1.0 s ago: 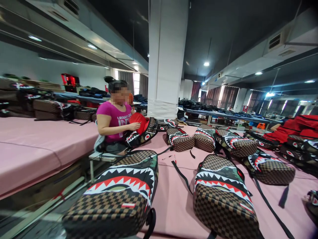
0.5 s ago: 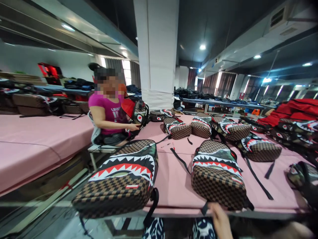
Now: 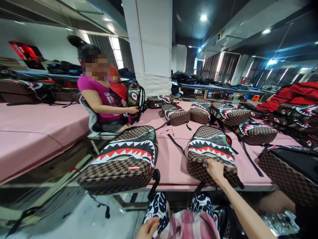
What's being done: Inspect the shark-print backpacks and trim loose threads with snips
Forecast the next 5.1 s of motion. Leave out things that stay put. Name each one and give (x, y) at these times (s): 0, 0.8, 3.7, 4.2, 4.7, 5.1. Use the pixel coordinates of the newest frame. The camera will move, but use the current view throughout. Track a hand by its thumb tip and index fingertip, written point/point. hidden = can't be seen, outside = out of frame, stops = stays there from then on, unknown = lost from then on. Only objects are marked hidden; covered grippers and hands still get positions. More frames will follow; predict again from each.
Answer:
checkered shark-print backpack: (211, 154) (185, 186) (189, 158) (188, 172) (186, 188) (188, 185)
left hand: (159, 222)/(161, 222) (183, 212)/(185, 202) unknown
right hand: (210, 165)/(206, 163) (210, 203)/(208, 192) outside unknown

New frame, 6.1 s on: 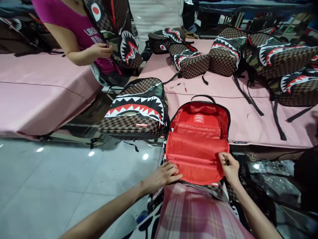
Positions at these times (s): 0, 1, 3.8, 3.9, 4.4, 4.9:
checkered shark-print backpack: (198, 147) (198, 152) (228, 117) (226, 115) (223, 115) (227, 128)
small black thread snips: (227, 161) (197, 127) hidden hidden hidden hidden
left hand: (176, 181)/(182, 179) (198, 144)/(193, 147) (203, 107)/(205, 110) (208, 104)/(208, 107) (211, 114)/(209, 111) (196, 90)/(194, 93)
right hand: (220, 158)/(217, 157) (198, 127)/(196, 125) (253, 121)/(235, 106) (257, 119)/(240, 104) (255, 119)/(238, 106) (264, 120)/(254, 105)

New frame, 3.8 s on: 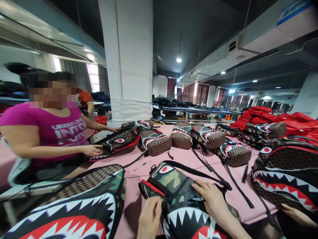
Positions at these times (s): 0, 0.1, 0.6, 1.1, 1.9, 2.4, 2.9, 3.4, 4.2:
checkered shark-print backpack: (186, 202) (185, 201) (183, 200) (191, 217) (197, 191) (191, 187) (187, 187) (189, 189) (189, 200)
small black thread snips: hidden hidden hidden hidden hidden hidden (203, 164) (215, 175) (223, 185)
left hand: (162, 199)/(165, 200) (166, 193)/(168, 195) (173, 203)/(170, 199) (156, 177)/(155, 179) (160, 151)/(160, 153) (178, 156)/(174, 163) (161, 195)/(160, 183) (159, 204)/(158, 203) (156, 222)/(146, 226)
right hand: (207, 199)/(190, 187) (209, 197)/(193, 184) (209, 196)/(193, 185) (214, 194)/(203, 181) (249, 191)/(244, 189) (206, 171)/(197, 160) (207, 162)/(198, 154) (209, 171)/(204, 164) (217, 179)/(211, 173)

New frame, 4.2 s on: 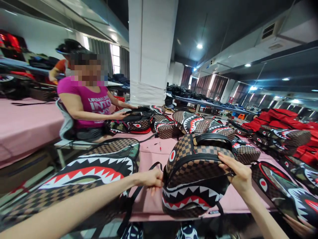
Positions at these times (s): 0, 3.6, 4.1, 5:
checkered shark-print backpack: (195, 176) (173, 195) outside (163, 236)
small black thread snips: (229, 171) (183, 201) (180, 232) hidden
left hand: (166, 185)/(158, 186) (177, 194)/(187, 177) (168, 209)/(183, 183) outside
right hand: (223, 165)/(219, 158) (183, 204)/(184, 205) outside outside

